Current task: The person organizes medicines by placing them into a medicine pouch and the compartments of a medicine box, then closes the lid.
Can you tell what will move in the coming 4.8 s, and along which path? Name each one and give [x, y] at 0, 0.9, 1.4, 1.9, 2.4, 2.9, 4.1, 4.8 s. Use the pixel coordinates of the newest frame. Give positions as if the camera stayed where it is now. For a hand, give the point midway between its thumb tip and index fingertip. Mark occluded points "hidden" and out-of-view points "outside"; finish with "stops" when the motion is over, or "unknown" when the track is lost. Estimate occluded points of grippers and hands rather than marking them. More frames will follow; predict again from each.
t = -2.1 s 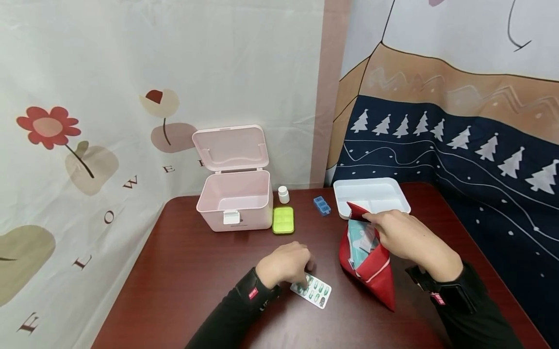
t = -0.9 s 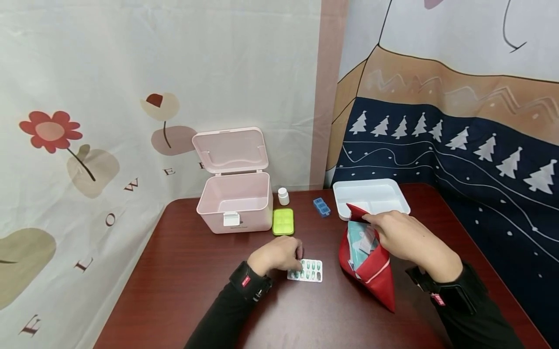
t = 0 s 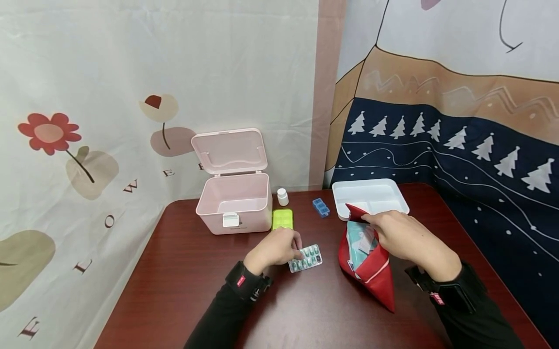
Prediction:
blister pack of green capsules: [306, 258] [336, 235] [351, 233] [365, 240] [367, 243] [367, 243] hidden hidden
red zippered pouch: [370, 267] [370, 266] [372, 267] [372, 267] [371, 266] [370, 265] [332, 253] [328, 248]
left hand: [303, 257] [336, 226] [347, 222] [365, 237] [345, 231] [341, 251] [303, 230] [298, 230]
right hand: [369, 228] [368, 228] [369, 226] [368, 227] [368, 227] [369, 226] [328, 208] [315, 199]

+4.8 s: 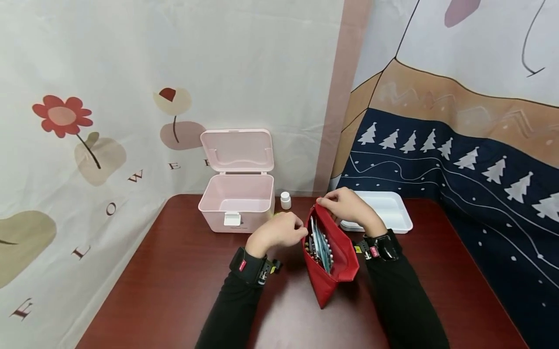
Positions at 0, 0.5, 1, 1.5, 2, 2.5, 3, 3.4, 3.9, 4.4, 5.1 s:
red zippered pouch: [330, 256] [331, 256] [326, 254] [327, 254] [325, 254] [324, 254] [323, 254] [325, 256] [331, 258] [331, 255] [329, 242]
left hand: [301, 235] [310, 214] [317, 208] [315, 207] [317, 206] [313, 208] [313, 211] [313, 214] [317, 223] [317, 232] [319, 259]
right hand: [320, 206] [327, 206] [326, 206] [325, 207] [324, 207] [323, 209] [326, 210] [324, 211] [331, 209] [332, 207] [331, 196]

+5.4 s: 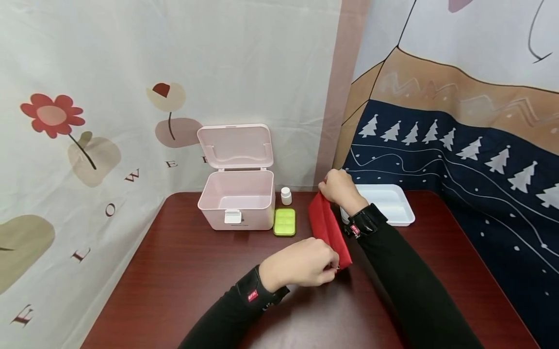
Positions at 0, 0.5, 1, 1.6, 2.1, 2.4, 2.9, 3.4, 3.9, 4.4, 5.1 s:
red zippered pouch: [328, 230] [329, 230] [330, 237] [333, 237] [343, 239] [344, 241] [336, 237] [327, 224] [269, 188] [240, 181] [240, 187]
left hand: [333, 276] [333, 267] [320, 259] [298, 202] [309, 214] [306, 224] [302, 237] [290, 225] [227, 181] [204, 174] [214, 176]
right hand: [329, 188] [324, 200] [336, 225] [340, 230] [370, 234] [382, 235] [371, 232] [362, 226] [308, 187] [275, 176] [269, 178]

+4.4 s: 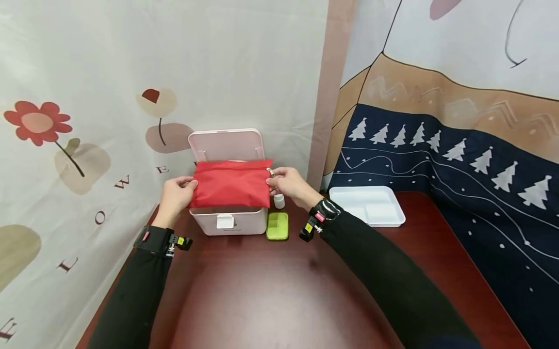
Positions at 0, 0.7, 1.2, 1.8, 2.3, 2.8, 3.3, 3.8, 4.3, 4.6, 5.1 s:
red zippered pouch: [231, 185] [232, 192] [232, 192] [232, 196] [234, 201] stops
white divided tray: [368, 206] [368, 206] [368, 206] [368, 206] [368, 206] [368, 206] [368, 206] [368, 206] [369, 208] [371, 209] [347, 230]
left hand: [195, 179] [206, 180] [223, 193] [228, 200] [231, 207] [255, 196] [323, 225] [339, 223] [337, 226] [337, 225] [306, 253]
right hand: [267, 180] [260, 181] [243, 196] [244, 206] [246, 200] [298, 193] [383, 207] [413, 213] [409, 218] [409, 220] [388, 243]

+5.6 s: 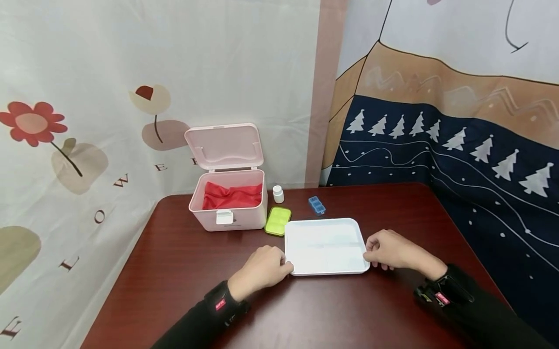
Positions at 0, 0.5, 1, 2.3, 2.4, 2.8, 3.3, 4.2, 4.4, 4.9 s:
white divided tray: [326, 247] [328, 257] stops
small blue pill case: [316, 205] [316, 205] [316, 205] [314, 205] [316, 205] [319, 206] [332, 230] [343, 265] stops
left hand: [285, 272] [285, 279] [285, 254] [285, 259] stops
right hand: [371, 261] [372, 266] [368, 255] [323, 214] [324, 214] [329, 214] [341, 234] [350, 267] [349, 247] [352, 226]

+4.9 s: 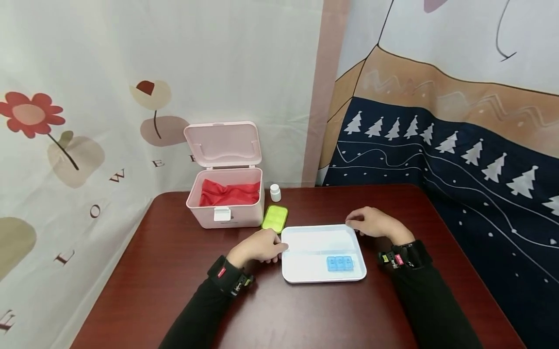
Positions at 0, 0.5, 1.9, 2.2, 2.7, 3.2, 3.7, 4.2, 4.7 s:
lime green pill case: [275, 218] [275, 218] [289, 213] [290, 214] [296, 210] [319, 233] [323, 240] stops
left hand: [282, 256] [276, 235] [287, 219] [289, 218] [298, 215] [321, 239] [324, 246] stops

